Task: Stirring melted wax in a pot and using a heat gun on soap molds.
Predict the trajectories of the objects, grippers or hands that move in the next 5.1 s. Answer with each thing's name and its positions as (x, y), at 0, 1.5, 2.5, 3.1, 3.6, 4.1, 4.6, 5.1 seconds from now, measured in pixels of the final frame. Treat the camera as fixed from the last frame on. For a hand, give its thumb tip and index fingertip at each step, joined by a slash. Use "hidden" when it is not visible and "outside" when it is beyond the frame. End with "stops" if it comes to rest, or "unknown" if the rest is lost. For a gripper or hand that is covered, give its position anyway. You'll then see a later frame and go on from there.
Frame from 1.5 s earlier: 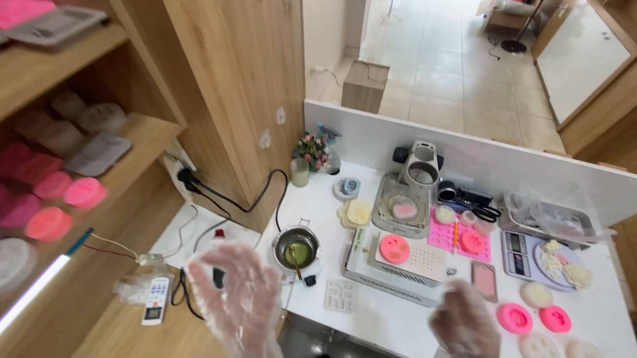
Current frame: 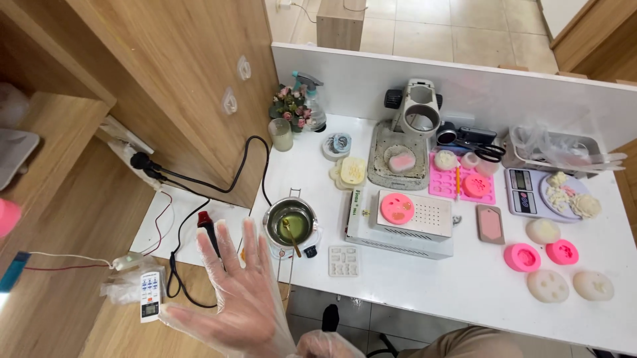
left hand: (167, 308)/(209, 229) (295, 261)/(312, 263) (300, 233)/(305, 227) (339, 265)/(340, 259) (384, 283)/(392, 266) (361, 280)/(361, 264) (229, 346)/(244, 328) (326, 280)/(333, 276)
right hand: outside (314, 265)/(322, 236) (475, 282)/(474, 264) (593, 254)/(595, 247) (516, 218)/(512, 205) (478, 235)/(471, 221) (488, 186)/(497, 178) (480, 178)/(485, 178)

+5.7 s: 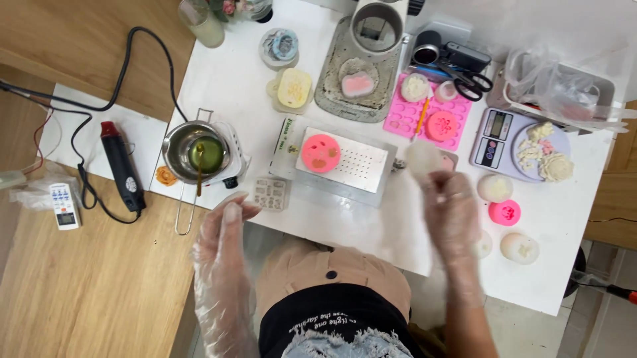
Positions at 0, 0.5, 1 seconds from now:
black heat gun with red nozzle: (122, 167) (122, 167) (97, 159)
round translucent silicone mold: (424, 159) (344, 180) (321, 179)
left hand: (230, 210)/(241, 200) (85, 216)/(77, 211) (119, 181)/(97, 185)
right hand: (425, 180)/(433, 177) (363, 200)/(374, 182) (309, 209)/(307, 193)

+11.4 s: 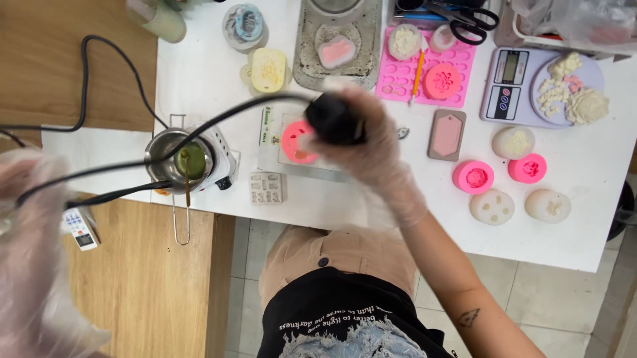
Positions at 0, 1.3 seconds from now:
black heat gun with red nozzle: (335, 118) (382, 98)
left hand: (59, 170)/(60, 184) (94, 152)/(85, 153)
right hand: (308, 143)/(344, 92) (363, 95)/(404, 34)

